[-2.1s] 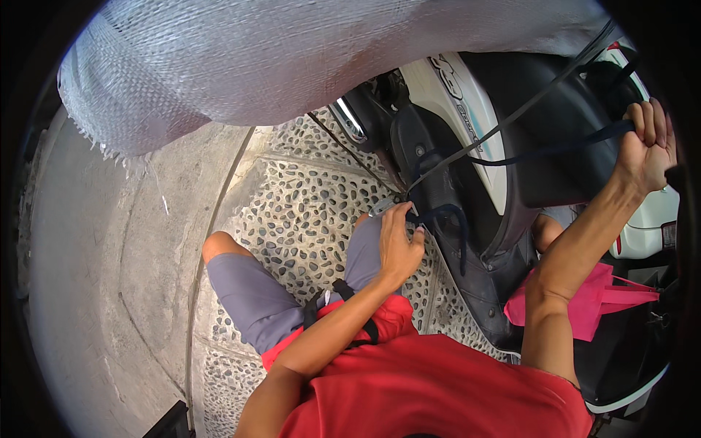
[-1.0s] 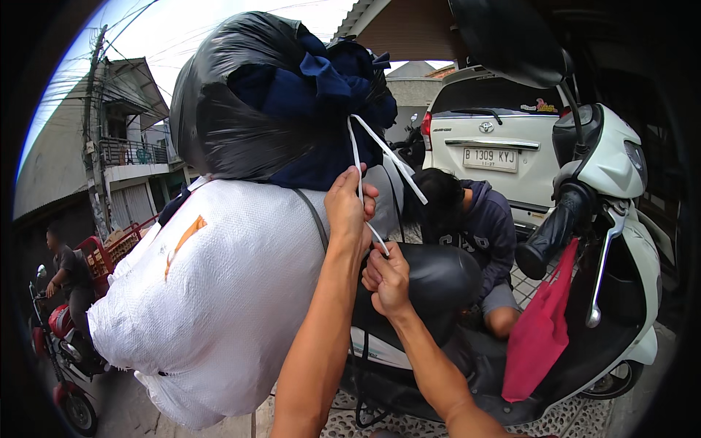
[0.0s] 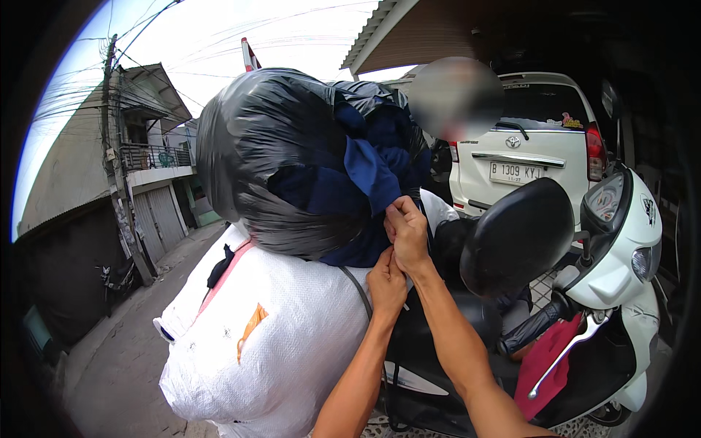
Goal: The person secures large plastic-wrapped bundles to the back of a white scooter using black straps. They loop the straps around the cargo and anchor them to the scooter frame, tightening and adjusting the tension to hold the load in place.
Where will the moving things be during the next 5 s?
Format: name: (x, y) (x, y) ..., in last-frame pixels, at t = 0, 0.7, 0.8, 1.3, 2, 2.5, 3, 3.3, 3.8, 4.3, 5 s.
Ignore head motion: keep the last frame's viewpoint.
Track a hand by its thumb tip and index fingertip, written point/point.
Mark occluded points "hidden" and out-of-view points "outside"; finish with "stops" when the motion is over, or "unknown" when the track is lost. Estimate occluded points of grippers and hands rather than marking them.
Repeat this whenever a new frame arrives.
navy fabric strap: (395, 372) (405, 326) (406, 318) (413, 270) (442, 287) (434, 308) (400, 298) (397, 296) (399, 294) hidden hidden
white strip: (428, 216) (408, 230) (404, 228) (418, 223) (420, 221) (422, 238) (408, 246) (400, 244) (396, 235) (414, 215) (371, 126)
left hand: (395, 255)/(399, 247) (380, 242)/(374, 236) (376, 227)/(372, 232) (374, 193)/(388, 176) (378, 198)/(380, 188) (364, 220)/(359, 215) (364, 193)/(366, 204) (354, 203)/(350, 205) (348, 187)/(347, 197) (357, 173)/(357, 177) (371, 158)/(370, 162)
right hand: (388, 206)/(386, 210) (381, 229)/(377, 230) (378, 229)/(374, 230) (385, 217)/(379, 217) (381, 213)/(379, 213) (379, 214)/(376, 215) (351, 227)/(353, 217) (349, 216)/(348, 213) (352, 209)/(353, 208) (376, 207)/(368, 197) (371, 146)/(365, 150)

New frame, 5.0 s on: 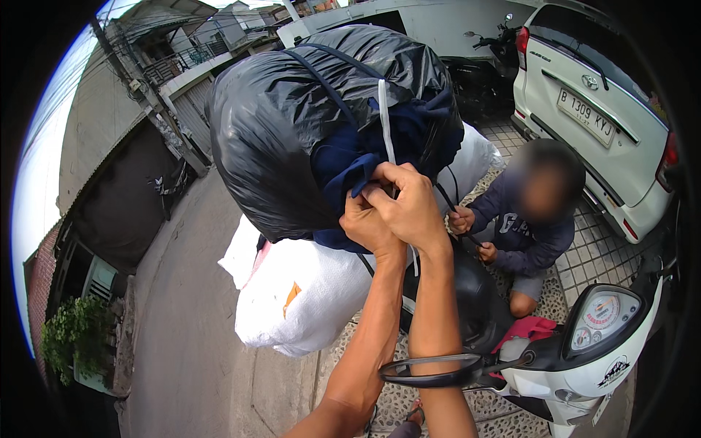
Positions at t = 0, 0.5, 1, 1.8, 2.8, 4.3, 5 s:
navy fabric strap: hidden hidden hidden (374, 284) (383, 260) (365, 343) (408, 254)
white strip: (386, 126) (446, 135) (448, 178) (445, 246) (427, 215) stops
left hand: (378, 182)/(378, 184) (389, 187)/(381, 196) (389, 189)/(379, 191) (359, 200)/(349, 185) (372, 287)/(388, 295) (388, 237)/(397, 249) (388, 243)/(389, 252)
right hand: (371, 190)/(369, 184) (388, 186)/(386, 182) (388, 191)/(383, 189) (387, 201)/(384, 191) (397, 325)/(390, 328) (354, 402)/(352, 370) (442, 209)/(450, 218)

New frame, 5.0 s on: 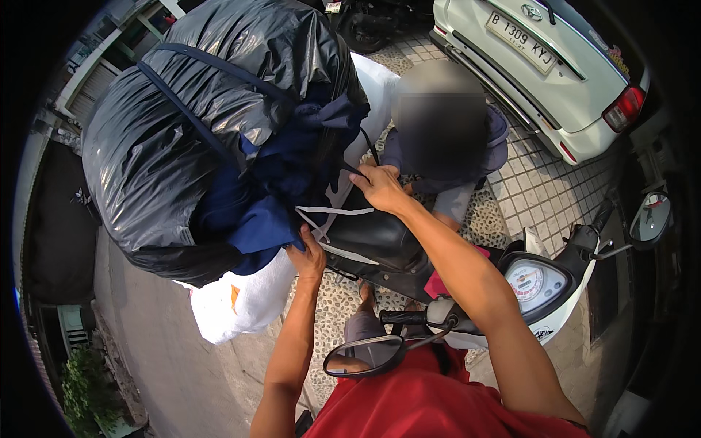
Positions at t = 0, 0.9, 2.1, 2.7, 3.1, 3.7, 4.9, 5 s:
navy fabric strap: (350, 170) (346, 192) (366, 147) (379, 130) (355, 104) (391, 70) (362, 167) (362, 169)
left hand: (304, 225)/(308, 229) (331, 183)/(325, 147) (326, 147)/(317, 145) (323, 160)/(322, 142) (329, 158)/(324, 138) (324, 145)/(319, 137) (318, 183)/(307, 163) (316, 182)/(304, 163)
right hand: (352, 176)/(363, 181) (353, 201)/(360, 212) (307, 75)/(313, 89) (310, 21)/(305, 25) outside/(293, 3) outside (323, 170)/(320, 160) (324, 171)/(320, 161)

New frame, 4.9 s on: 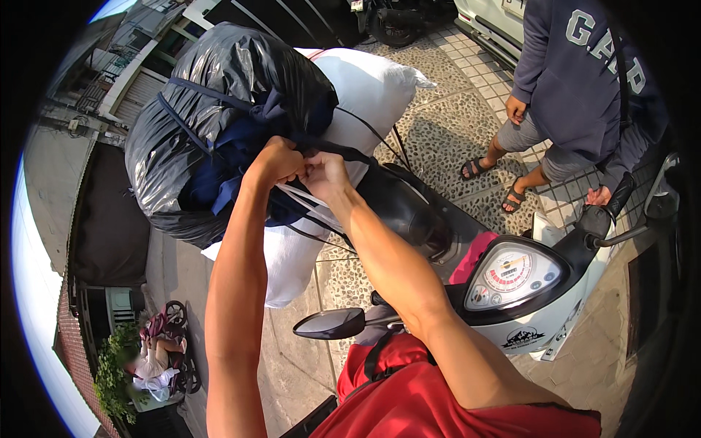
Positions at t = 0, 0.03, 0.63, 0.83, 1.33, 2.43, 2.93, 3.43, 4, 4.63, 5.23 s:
navy fabric strap: hidden hidden hidden hidden hidden hidden hidden (268, 275) (224, 329) (224, 329) (353, 270)
navy fabric strap: (342, 151) (342, 152) (342, 154) (336, 149) (328, 144) (324, 142) (338, 148) (356, 190) (326, 179) (369, 214) (399, 176)
left hand: (299, 167)/(296, 151) (298, 167)/(295, 152) (307, 150)/(297, 154) (314, 160)/(308, 165) (319, 162)/(314, 171) (316, 157)/(312, 172) (329, 160)/(328, 165) (323, 156)/(323, 160) (378, 248)/(374, 246) (428, 283)/(400, 292) (429, 303)/(434, 293)
right hand: (310, 156)/(307, 148) (310, 157)/(307, 149) (314, 153)/(308, 150) (315, 165)/(312, 152) (323, 160)/(318, 158) (318, 164)/(319, 158) (332, 171)/(329, 170) (335, 177)/(340, 179) (326, 193)/(323, 187) (345, 195)/(350, 211) (427, 215)/(443, 227)

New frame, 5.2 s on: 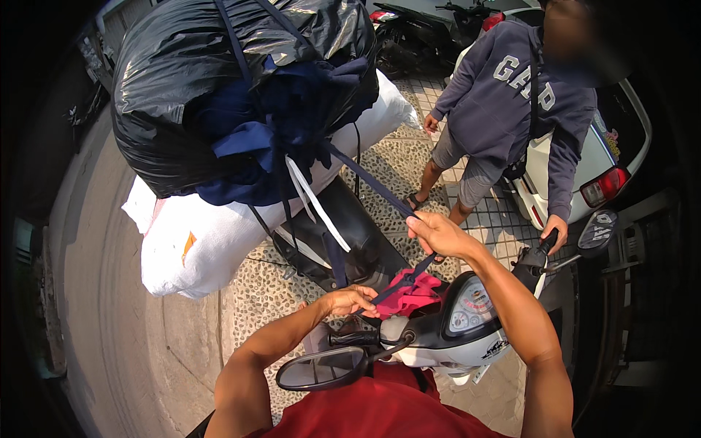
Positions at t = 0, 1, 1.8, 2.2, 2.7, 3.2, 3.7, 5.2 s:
navy fabric strap: (334, 257) (272, 234) (236, 256) (254, 261) (277, 264) (270, 235) (266, 214) (300, 240)
navy fabric strap: (378, 188) (346, 179) hidden hidden hidden hidden hidden hidden
left hand: (370, 315)/(376, 307) (275, 284)/(276, 286) (254, 291)/(252, 298) (266, 283)/(268, 292) (287, 278)/(287, 285) (269, 251)/(274, 240) (260, 227)/(263, 227) (293, 264)/(293, 258)
right hand: (408, 223)/(415, 239) (347, 191)/(357, 187) (243, 291)/(263, 283) (267, 271)/(261, 274) (296, 255)/(291, 259) (269, 247)/(268, 249) (263, 249)/(263, 246) (317, 269)/(318, 266)

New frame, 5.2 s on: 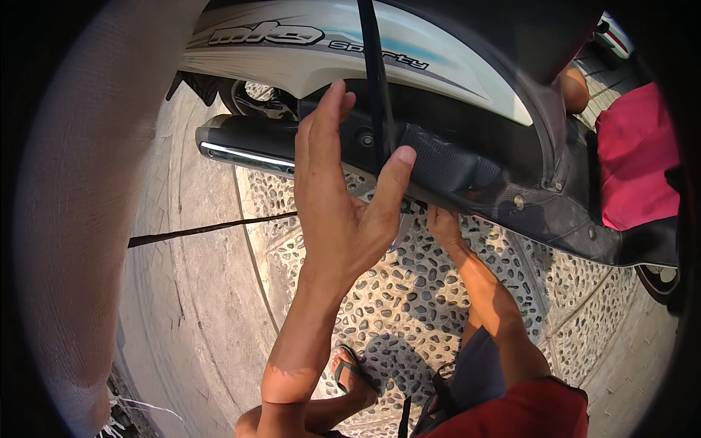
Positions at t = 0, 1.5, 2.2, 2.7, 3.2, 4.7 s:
navy fabric strap: (376, 104) (375, 47) (370, 68) (349, 71) (332, 22) (351, 58)
left hand: (404, 144)/(390, 122) (390, 66)/(399, 94) (432, 131)/(424, 95) (389, 179)/(388, 168) (407, 148)/(411, 138) (392, 189)/(381, 173)
right hand: (428, 202)/(427, 197) (443, 213)/(436, 222) (443, 223)/(434, 232) (419, 205)/(404, 213) (413, 199)/(397, 199) (369, 206)/(371, 187)

